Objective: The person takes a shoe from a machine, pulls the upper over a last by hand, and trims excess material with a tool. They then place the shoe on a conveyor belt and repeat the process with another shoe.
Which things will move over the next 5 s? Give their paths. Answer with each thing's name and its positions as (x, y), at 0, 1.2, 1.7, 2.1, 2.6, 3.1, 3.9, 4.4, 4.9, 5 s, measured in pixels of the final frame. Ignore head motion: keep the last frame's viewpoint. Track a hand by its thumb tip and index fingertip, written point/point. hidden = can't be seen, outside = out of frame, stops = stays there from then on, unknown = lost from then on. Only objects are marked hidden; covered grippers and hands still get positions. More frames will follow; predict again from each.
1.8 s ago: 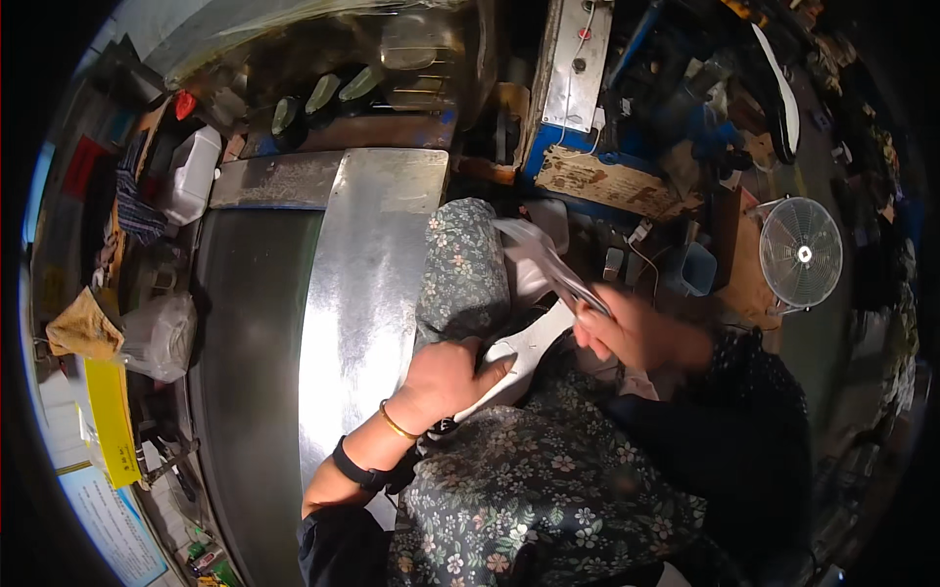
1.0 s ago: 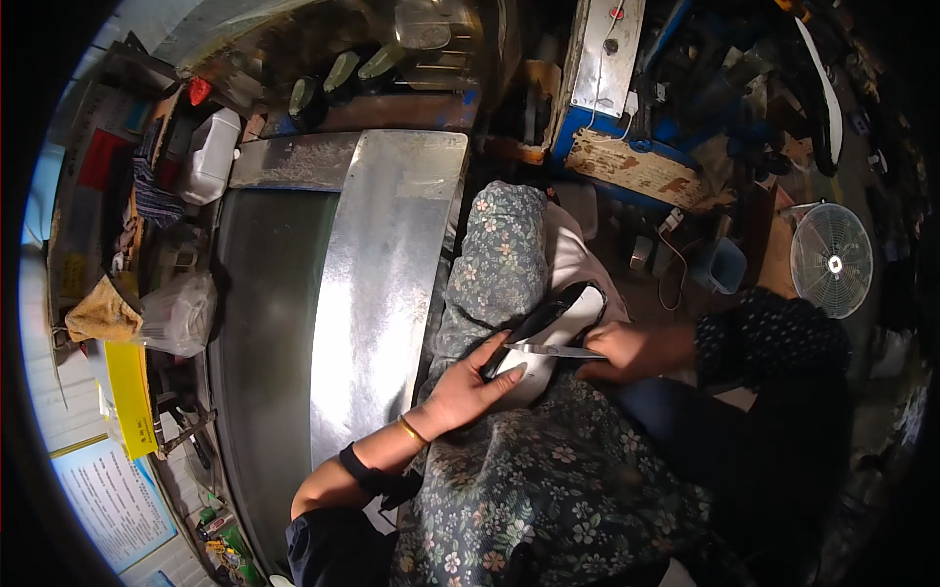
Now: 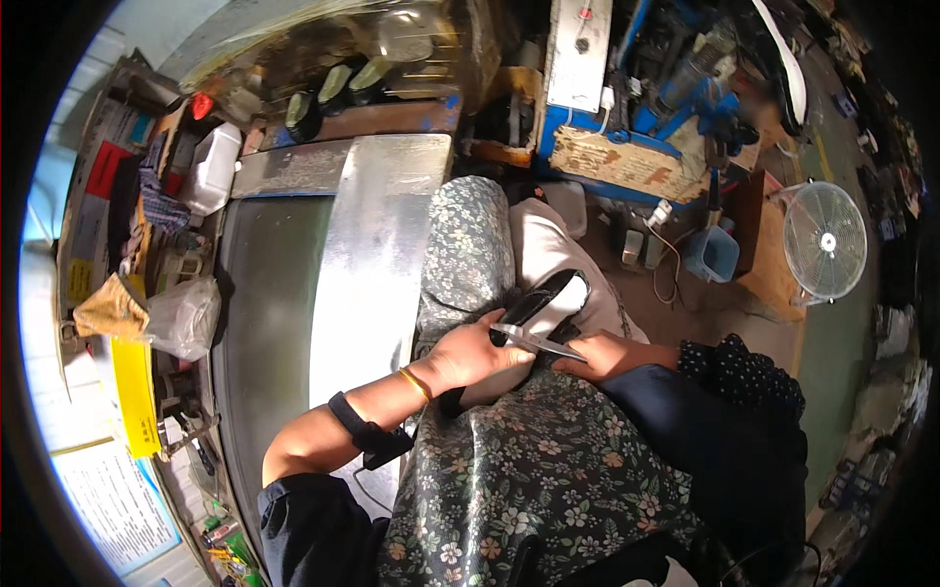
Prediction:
metal lasting pliers: (535, 342) (391, 195) stops
black shoe on a last: (529, 329) (342, 287) (342, 287) (342, 287) (342, 287) (349, 289) (692, 32) (786, 49) (769, 28) (769, 27)
black shoe on a last: (780, 62) (780, 62) (765, 36) (651, 72) (555, 298) (423, 108) (407, 101) stops
left hand: (517, 359)/(496, 313) (424, 357)/(425, 342) (440, 353)/(444, 337) (465, 247)/(466, 225) (537, 299)/(534, 274) (348, 270)/(303, 269) (493, 299)/(489, 264) (489, 302)/(491, 295) stops
right hand: (560, 372)/(578, 358) (503, 181)/(486, 159) (763, 72)/(779, 49) (656, 160)/(707, 101) (567, 304)/(546, 266) (428, 108)/(447, 81) (695, 128)/(720, 66) (770, 67)/(776, 39) (730, 67)/(743, 27) (730, 67)/(745, 27)

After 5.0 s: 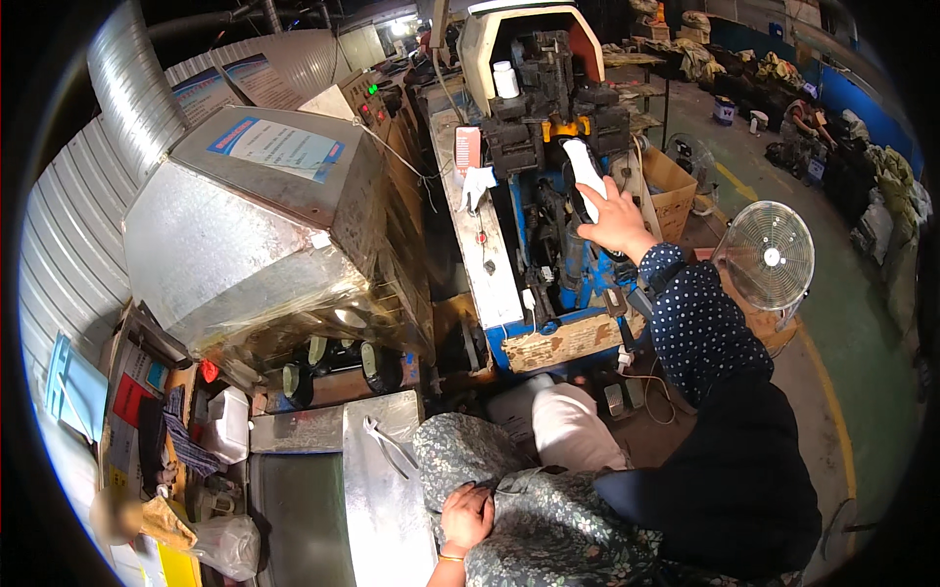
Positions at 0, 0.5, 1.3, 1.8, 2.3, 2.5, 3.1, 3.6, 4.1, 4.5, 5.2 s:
black shoe on a last: (585, 183) (574, 177) hidden hidden (585, 213) stops
black shoe on a last: outside outside outside outside (363, 529) (365, 516) (396, 488) (420, 494) (433, 506) (409, 511) (449, 549)
left hand: (489, 500)/(487, 493) (431, 526)/(427, 521) outside outside (416, 542)/(423, 522) (409, 466)/(440, 449) (452, 447)/(433, 427) (453, 474)/(436, 459) (431, 469)/(433, 446) (419, 466)/(412, 475) (499, 526)/(505, 499)
right hand: (586, 229)/(581, 183) (579, 182)/(570, 155) (603, 394)/(603, 378) (516, 410)/(510, 405) (433, 456)/(404, 411) (456, 439)/(444, 404) (480, 466)/(476, 454) (467, 465)/(481, 475) (498, 489)/(486, 461) (458, 499)/(470, 462) (527, 516)/(504, 503)

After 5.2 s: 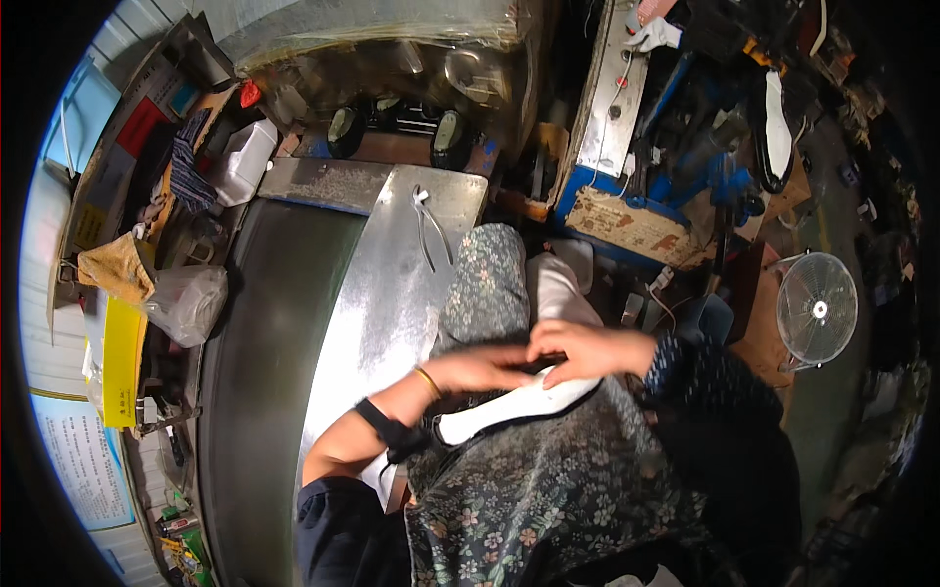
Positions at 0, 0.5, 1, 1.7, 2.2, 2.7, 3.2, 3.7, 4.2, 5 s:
metal lasting pliers: (429, 226) (429, 226) (529, 269) (618, 357) (610, 355) (610, 358) (593, 366) (625, 389) (611, 359) (395, 258)
black shoe on a last: (511, 402) (520, 392) (516, 388) (557, 384) (556, 379) (556, 379) (550, 375) (535, 383) (536, 380) (501, 385)
left hand: (520, 381)/(529, 351) (549, 378)/(535, 353) (535, 379)/(535, 349) (573, 385)/(574, 341) (568, 379)/(572, 335) (568, 378)/(573, 337) (577, 362)/(577, 354) (579, 363)/(561, 358) (582, 353)/(562, 348) (545, 354)/(539, 339)
right hand: (550, 383)/(530, 355) (446, 235)/(466, 233) (527, 283)/(522, 293) (633, 384)/(643, 391) (620, 381)/(626, 377) (625, 381)/(630, 382) (608, 380)/(614, 368) (630, 409)/(635, 404) (611, 378)/(616, 381) (420, 278)/(414, 261)

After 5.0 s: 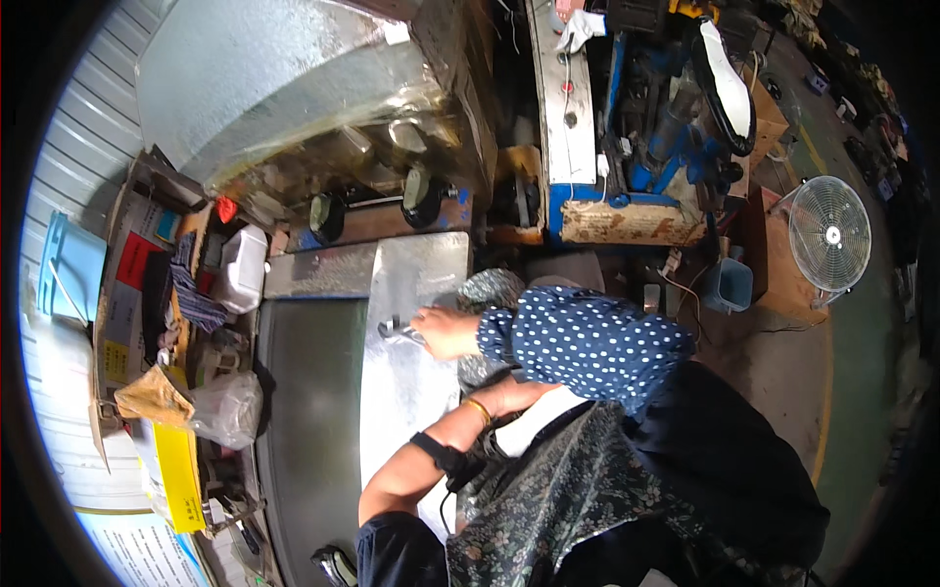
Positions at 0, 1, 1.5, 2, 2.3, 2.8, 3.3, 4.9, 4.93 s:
metal lasting pliers: (402, 332) (417, 336) (424, 339) stops
black shoe on a last: (724, 85) (671, 114) (555, 446) (571, 476) (540, 377) (533, 363) (536, 362) (372, 215) (372, 215)
black shoe on a last: (532, 421) (400, 402) (400, 402) (400, 402) (400, 402) (400, 402) (400, 402) (417, 402) (418, 411)
left hand: (564, 385)/(558, 368) (474, 324)/(478, 311) (554, 454)/(530, 406) (583, 493)/(563, 439) (507, 359)/(500, 326) (485, 323)/(479, 299) (497, 332)/(479, 296) (414, 454)/(391, 437) (410, 457)/(401, 442)
right hand: (430, 345)/(421, 329) (678, 201)/(697, 148) (594, 468)/(511, 376) (574, 526)/(547, 464) (525, 346)/(507, 333) (486, 319)/(471, 291) (491, 317)/(474, 292) (359, 255)/(350, 239) (358, 287)/(347, 276)

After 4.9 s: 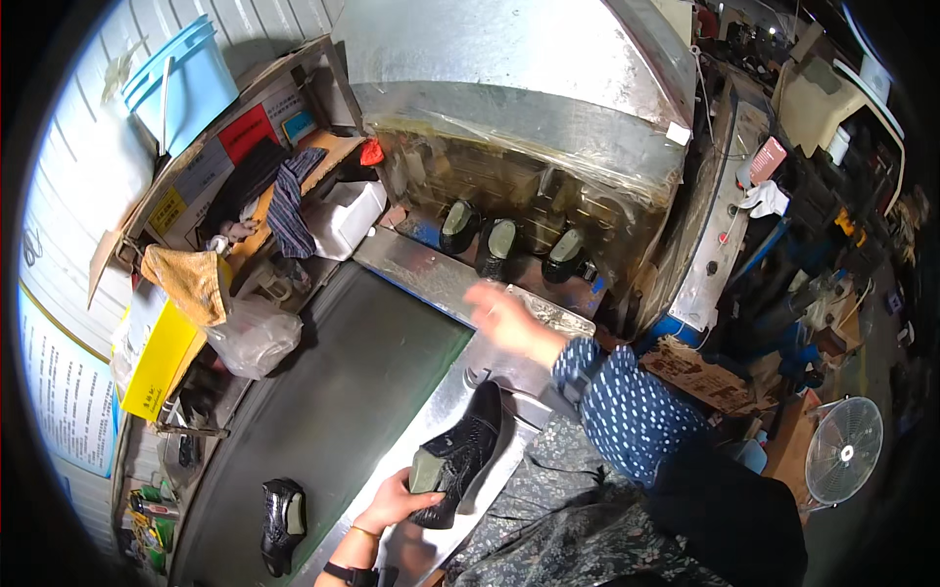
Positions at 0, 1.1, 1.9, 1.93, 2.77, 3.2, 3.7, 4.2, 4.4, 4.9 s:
black shoe on a last: (458, 455) (857, 309) (860, 284) (859, 283) (853, 274) (848, 255) (857, 255) (857, 277) (857, 287) (855, 318)
black shoe on a last: (284, 525) (284, 525) (284, 525) (284, 525) (284, 525) (284, 525) (284, 525) (284, 525) (284, 525) (353, 455)
left hand: (438, 498)/(428, 476) (543, 507)/(548, 491) (553, 509)/(562, 489) (554, 509)/(562, 490) (564, 439)/(572, 420) (530, 285)/(528, 255) (493, 251)/(477, 233) (403, 402)/(379, 374) (305, 511)/(273, 500) (348, 502)/(356, 490)
right hand: (485, 321)/(479, 304) (840, 323)/(859, 293) (846, 304)/(859, 274) (846, 305)/(858, 274) (829, 314)/(848, 278) (841, 285)/(853, 248) (860, 289)/(868, 254) (791, 320)/(794, 297) (680, 420)/(679, 409) (611, 427)/(605, 415)

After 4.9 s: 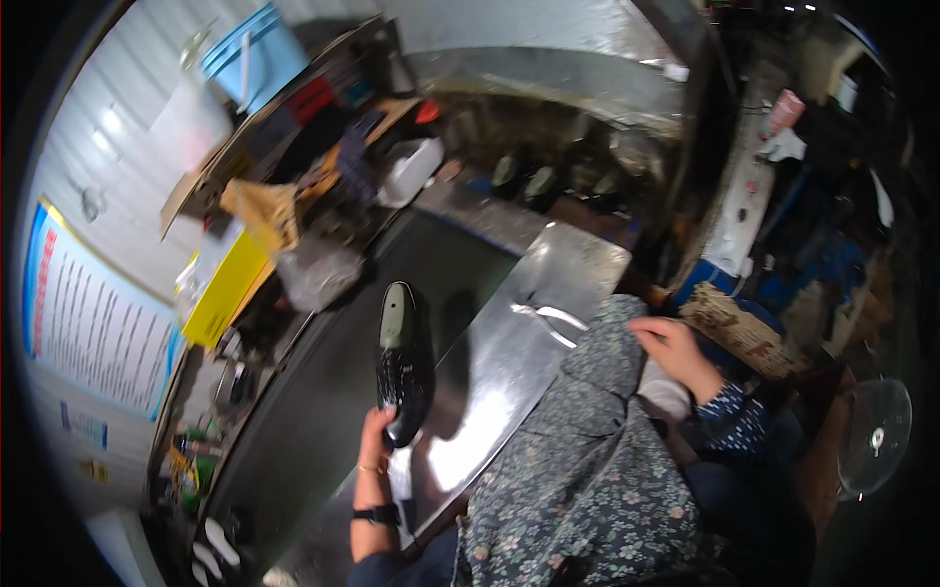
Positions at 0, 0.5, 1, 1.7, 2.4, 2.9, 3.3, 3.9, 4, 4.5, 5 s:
black shoe on a last: (878, 198) (878, 198) (878, 198) (878, 198) (878, 198) (878, 198) (878, 198) (887, 233) (880, 235) (655, 351) (612, 222)
black shoe on a last: (402, 362) (627, 386) (634, 373) (620, 387) (605, 384) (604, 384) (584, 366) (518, 344) (521, 337) (529, 323) (529, 323)
left hand: (391, 411)/(401, 404) (628, 291)/(647, 307) (639, 319)/(645, 291) (624, 329)/(619, 306) (590, 328)/(576, 356) (607, 302)/(587, 322) (565, 384)/(575, 378) (538, 400)/(532, 368) (556, 384)/(550, 354) (609, 337)/(608, 329) (492, 363)/(483, 349)
right hand: (638, 335)/(633, 323) (629, 353)/(638, 314) (655, 357)/(658, 348) (631, 357)/(639, 356) (626, 343)/(631, 334) (623, 291)/(622, 299) (622, 276)/(618, 278) (859, 272)/(879, 246) (845, 283)/(870, 253) (684, 370)/(666, 320) (658, 253)/(652, 243)

